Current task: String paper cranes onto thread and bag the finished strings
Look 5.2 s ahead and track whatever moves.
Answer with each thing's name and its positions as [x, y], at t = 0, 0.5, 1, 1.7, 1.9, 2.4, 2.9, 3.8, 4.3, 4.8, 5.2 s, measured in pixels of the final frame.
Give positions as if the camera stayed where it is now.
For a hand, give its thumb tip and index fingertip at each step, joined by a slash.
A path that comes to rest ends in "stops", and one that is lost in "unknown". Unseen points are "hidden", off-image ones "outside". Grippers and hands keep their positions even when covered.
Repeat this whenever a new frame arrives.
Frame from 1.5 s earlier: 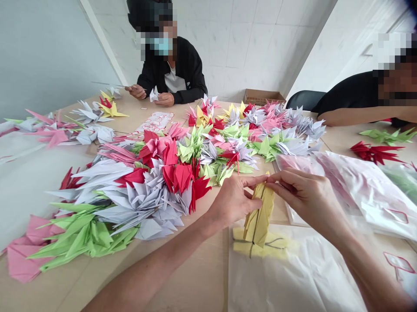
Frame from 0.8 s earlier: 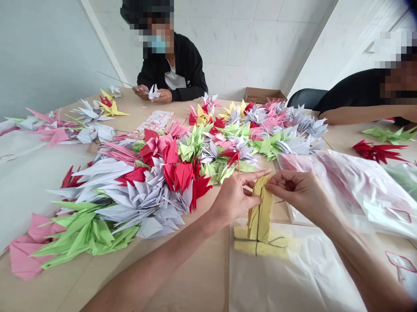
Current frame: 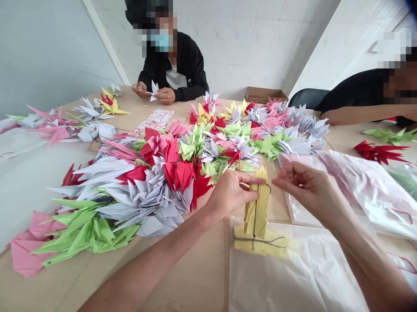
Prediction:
string of yellow paper cranes: [257, 206] [252, 199] [253, 197] [259, 205] [259, 210] [263, 198] [262, 197] [260, 210] [293, 210] [400, 265] [370, 268]
translucent bag with yellow cranes: [296, 269] [296, 269] [296, 269] [296, 269] [296, 269] [296, 269] [296, 269] [296, 269] [296, 269] [305, 278] [296, 280]
left hand: [259, 197]/[267, 183] [252, 189]/[256, 176] [255, 189]/[257, 174] [266, 203]/[271, 178] [266, 209]/[280, 181] [271, 199]/[253, 158] [265, 211]/[260, 173] [261, 225]/[259, 170] [288, 221]/[273, 167] [290, 305]/[294, 246] [274, 308]/[284, 247]
right hand: [273, 180]/[280, 181] [268, 191]/[272, 196] [270, 210]/[267, 221] [272, 186]/[267, 170] [263, 194]/[258, 188] [267, 186]/[264, 186] [268, 185]/[262, 181] [266, 215]/[260, 201] [302, 214]/[310, 218] [405, 260]/[413, 283] [373, 268]/[372, 278]

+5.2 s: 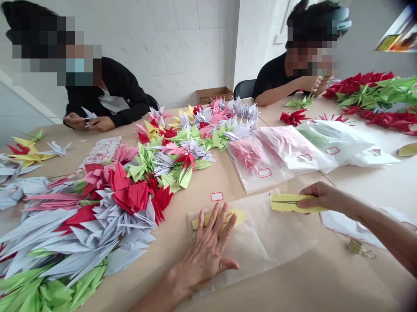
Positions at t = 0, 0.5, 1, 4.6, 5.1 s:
string of yellow paper cranes: [296, 204] [297, 202] [298, 206] [225, 218] [221, 207]
translucent bag with yellow cranes: [254, 238] [249, 245] [246, 244] [247, 240] [241, 235]
left hand: [240, 269]/[237, 218] [231, 249]/[237, 218] [275, 200]/[274, 202] [230, 256]/[229, 209] [216, 235]/[229, 202]
right hand: [296, 203]/[300, 210] [301, 204]/[305, 209] [302, 209]/[308, 214] [267, 202]/[265, 198] [251, 214]/[248, 205]

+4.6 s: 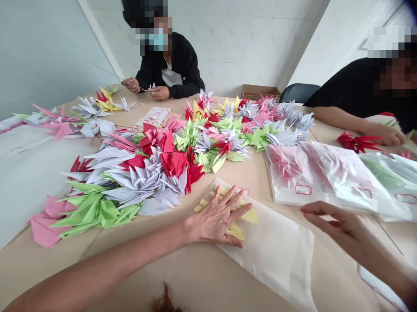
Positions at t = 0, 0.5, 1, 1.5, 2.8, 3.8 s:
string of yellow paper cranes: [246, 212] [245, 202] [240, 194] [241, 199] [239, 202] [239, 204]
translucent bag with yellow cranes: [264, 243] [258, 235] [252, 230] [247, 230] [241, 228] [241, 230]
left hand: [245, 248]/[257, 206] [235, 224]/[257, 200] [263, 302]/[266, 273] [238, 279]/[249, 287] [247, 289]/[254, 281] [216, 240]/[207, 205]
right hand: [301, 217]/[297, 213] [273, 221]/[271, 212] [281, 223]/[270, 208] [302, 267]/[288, 255] [272, 240]/[284, 236] [256, 224]/[257, 208]

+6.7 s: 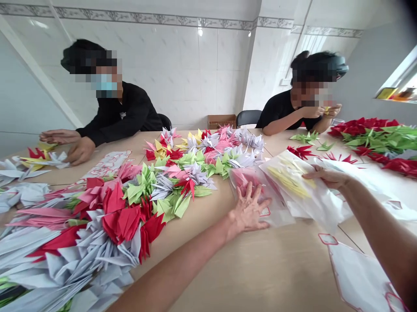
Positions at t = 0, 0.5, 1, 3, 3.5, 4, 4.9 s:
string of yellow paper cranes: [296, 174] [297, 151] [238, 197] outside [381, 269] stops
translucent bag with yellow cranes: [301, 186] [297, 168] [247, 224] outside [391, 280] stops
sheet with red-bordered labels: [368, 282] [368, 282] [368, 282] [368, 282] [368, 282] [373, 290] [328, 252]
left hand: [271, 227]/[271, 201] [279, 226]/[276, 198] [204, 194]/[210, 192] [235, 255]/[246, 241] [239, 259]/[246, 243] [234, 263]/[241, 259] [231, 264]/[246, 261]
right hand: [301, 174]/[302, 172] [299, 157]/[296, 158] [242, 200]/[244, 194] outside unknown

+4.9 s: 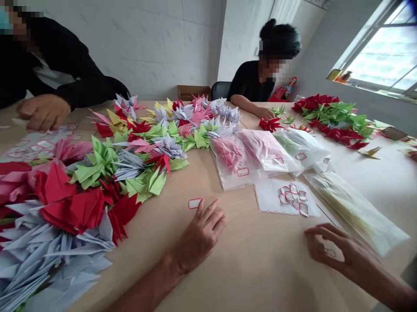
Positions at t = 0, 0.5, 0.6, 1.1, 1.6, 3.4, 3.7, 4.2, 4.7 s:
left hand: [213, 226]/[227, 221] [217, 228]/[225, 225] [218, 228]/[225, 225] [226, 242]/[226, 243] [160, 268]/[166, 258] unknown

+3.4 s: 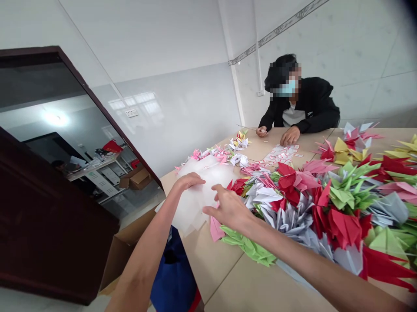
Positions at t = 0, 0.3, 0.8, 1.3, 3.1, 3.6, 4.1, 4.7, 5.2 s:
empty translucent plastic bag: [195, 198] [200, 193] [202, 188] [209, 177] hidden hidden hidden hidden hidden
bunch of green paper cranes: outside outside outside outside outside outside [400, 240] outside outside
left hand: [204, 175]/[203, 175] [209, 180]/[209, 178] [202, 194]/[207, 189] [208, 192]/[207, 188] outside outside [373, 262]/[380, 267] [406, 283]/outside outside
right hand: [207, 209]/[213, 191] [203, 186]/[207, 183] unknown

